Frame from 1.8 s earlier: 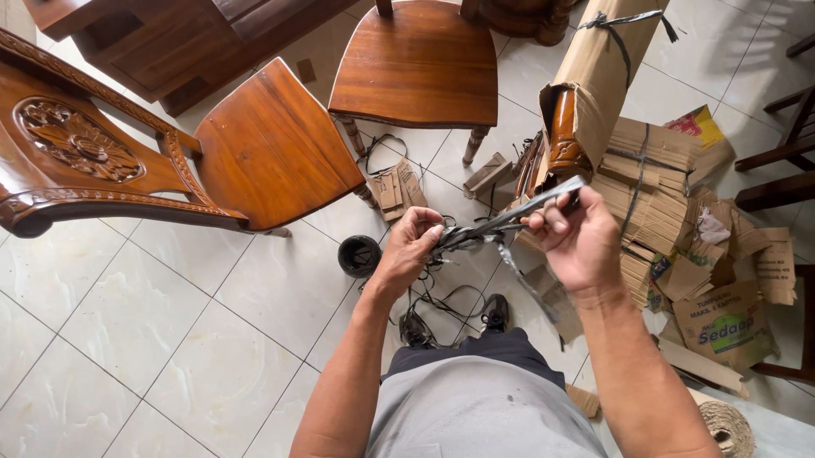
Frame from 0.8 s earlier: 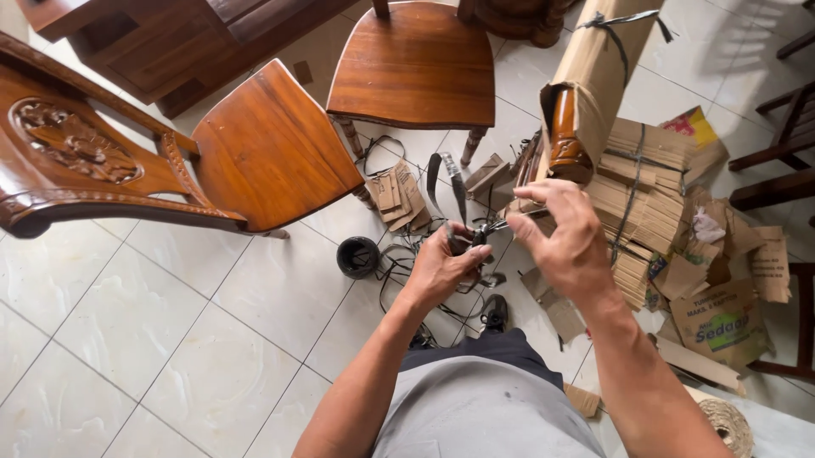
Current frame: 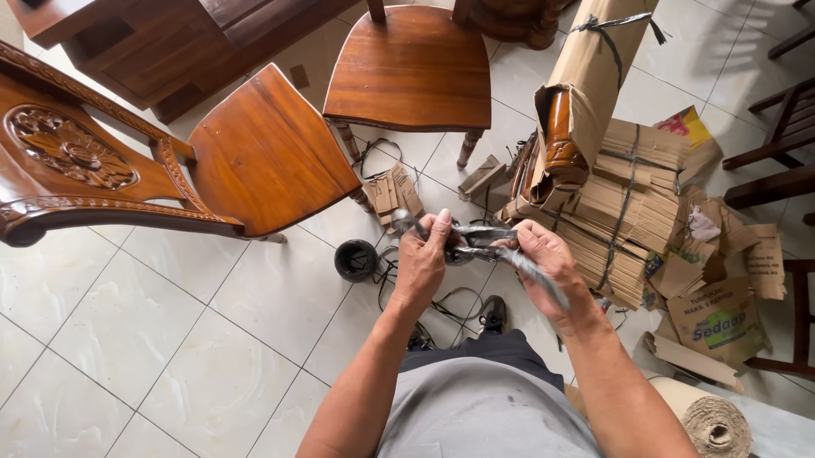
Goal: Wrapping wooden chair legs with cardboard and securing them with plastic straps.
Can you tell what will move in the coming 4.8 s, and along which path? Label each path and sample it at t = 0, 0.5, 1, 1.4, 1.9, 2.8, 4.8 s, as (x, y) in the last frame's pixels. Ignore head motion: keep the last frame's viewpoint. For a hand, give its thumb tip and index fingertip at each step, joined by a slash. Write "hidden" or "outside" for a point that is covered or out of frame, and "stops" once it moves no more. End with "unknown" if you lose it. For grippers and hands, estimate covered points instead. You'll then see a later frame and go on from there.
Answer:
long black plastic strap: (474, 242) (459, 227) (425, 230) (476, 243) (504, 232) (623, 235) (691, 21)
left hand: (445, 210)/(456, 234) (436, 207)/(448, 219) (398, 196)/(411, 199) (474, 252)/(472, 216) (487, 245)/(495, 253) (486, 248)/(485, 262) (557, 235)/(570, 244)
right hand: (520, 224)/(510, 234) (504, 230)/(500, 209) (467, 270)/(475, 277) (511, 231)/(499, 247) (535, 223)/(524, 232) outside/(805, 232) (739, 45)/(718, 42)

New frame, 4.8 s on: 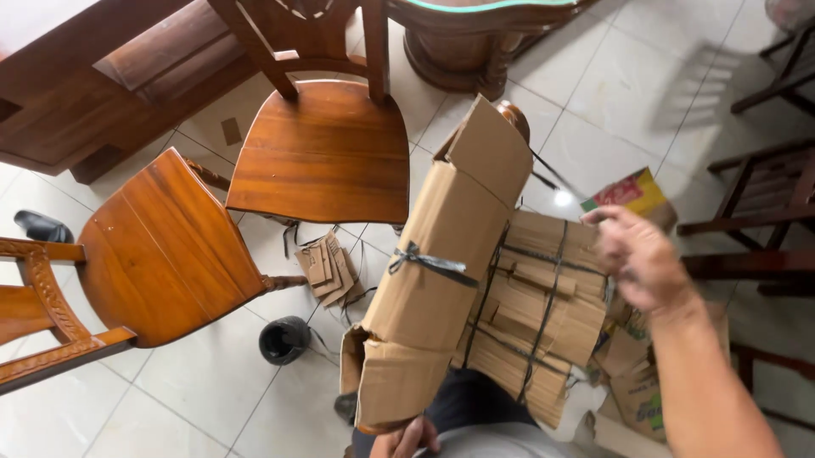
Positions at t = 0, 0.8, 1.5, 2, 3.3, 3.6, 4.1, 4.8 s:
long black plastic strap: (560, 179) (492, 342) (495, 371) outside outside outside outside outside
left hand: (416, 420)/(430, 432) (450, 414)/(473, 412) (439, 437)/(447, 427) outside outside outside/(389, 453) (329, 439)/(334, 435) (263, 438)/(268, 426)
right hand: (609, 223)/(588, 212) (490, 389)/(474, 387) (492, 418)/(475, 416) outside (382, 441)/(379, 457) (388, 452)/outside (386, 455)/outside (384, 446)/outside

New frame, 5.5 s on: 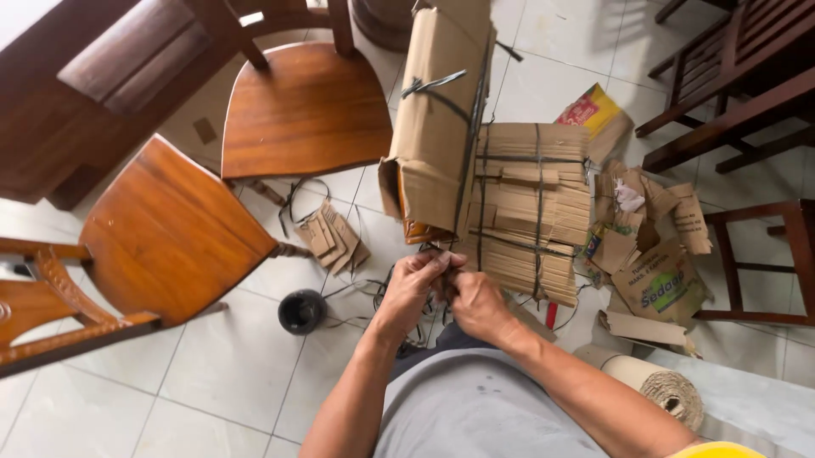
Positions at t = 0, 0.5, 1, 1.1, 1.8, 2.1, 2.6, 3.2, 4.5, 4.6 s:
left hand: (446, 258)/(456, 263) (445, 242)/(450, 255) (449, 247)/(450, 252) (450, 246)/(452, 254) (446, 259)/(451, 272) (457, 268)/(458, 283) (441, 268)/(445, 278) (433, 262)/(443, 274) (448, 253)/(445, 255) (447, 254)/(445, 259)
right hand: (449, 297)/(444, 298) (460, 286)/(453, 280) (469, 275)/(466, 283) (470, 273)/(463, 261) (469, 264)/(463, 266) (464, 269)/(458, 246) (456, 262)/(454, 258) (464, 258)/(468, 263) (453, 262)/(445, 261) (456, 263)/(450, 265)

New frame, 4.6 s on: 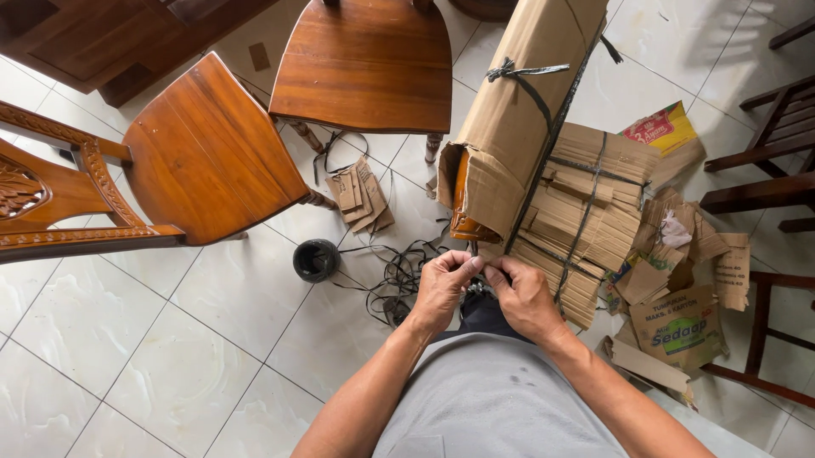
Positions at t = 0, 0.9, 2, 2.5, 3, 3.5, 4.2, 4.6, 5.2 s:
long black plastic strap: (478, 260) (484, 262) (479, 265) (502, 259) (504, 243) (485, 239) (493, 260) (485, 274) (480, 263)
left hand: (482, 260)/(478, 263) (494, 251)/(482, 243) (460, 269)/(450, 287) (489, 292)/(476, 296) (507, 289)/(493, 286) (477, 252)/(465, 270) (487, 264)/(485, 262) (461, 256)/(464, 272) (469, 250)/(465, 256)
right hand: (490, 272)/(483, 273) (483, 274)/(485, 278) (513, 251)/(515, 248) (545, 242)/(542, 262) (560, 189)/(555, 208) (557, 153)/(556, 175) (524, 254)/(514, 288) (586, 240)/(577, 265) (498, 238)/(497, 258)

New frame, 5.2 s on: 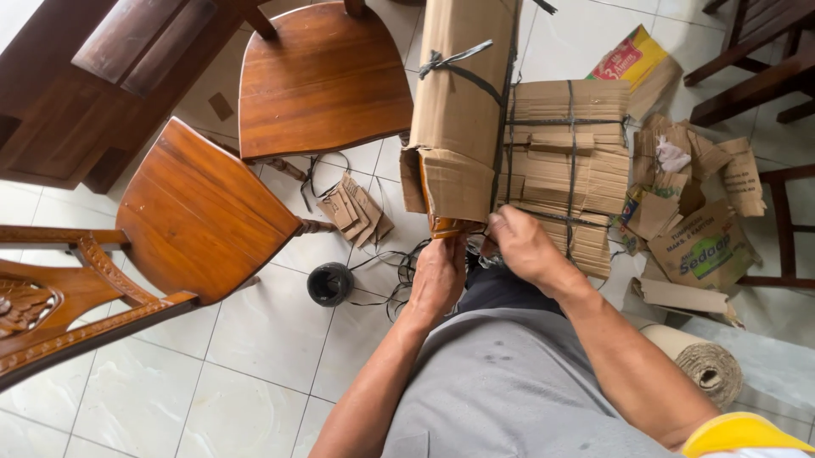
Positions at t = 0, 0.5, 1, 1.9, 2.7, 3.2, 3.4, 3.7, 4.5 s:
long black plastic strap: (476, 249) (484, 247) (496, 241) (490, 246) (486, 256) (486, 259) (486, 264) (481, 262) (484, 256)
left hand: (462, 240)/(460, 246) (481, 229)/(464, 259) (466, 256)/(472, 250) (478, 240)/(488, 261) (493, 260)/(496, 275) (493, 257)/(497, 273) (484, 251)/(485, 265) (477, 248)/(480, 259) (474, 249)/(476, 244)
right hand: (487, 220)/(492, 239) (483, 231)/(483, 252) (499, 251)/(508, 259) (503, 255)/(501, 259) (491, 280)/(482, 273) (486, 279)/(484, 286) (492, 277)/(486, 287) (482, 285)/(481, 296) (496, 269)/(497, 283)

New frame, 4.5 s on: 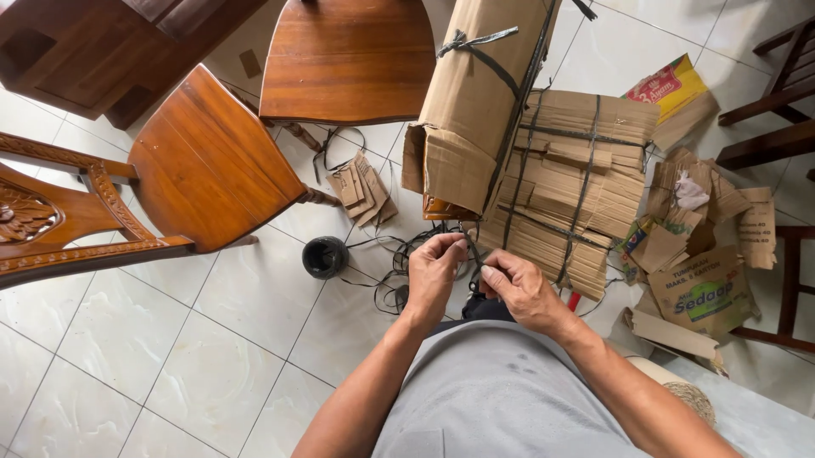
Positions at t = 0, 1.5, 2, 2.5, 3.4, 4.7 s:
long black plastic strap: (472, 253) (455, 248) (460, 240) (466, 237) (454, 236) (455, 239)
right hand: (481, 268)/(480, 283) (452, 275)/(451, 283) (453, 257)/(457, 250) (462, 256)/(454, 270) (456, 247)/(452, 238) (458, 245)/(457, 240)

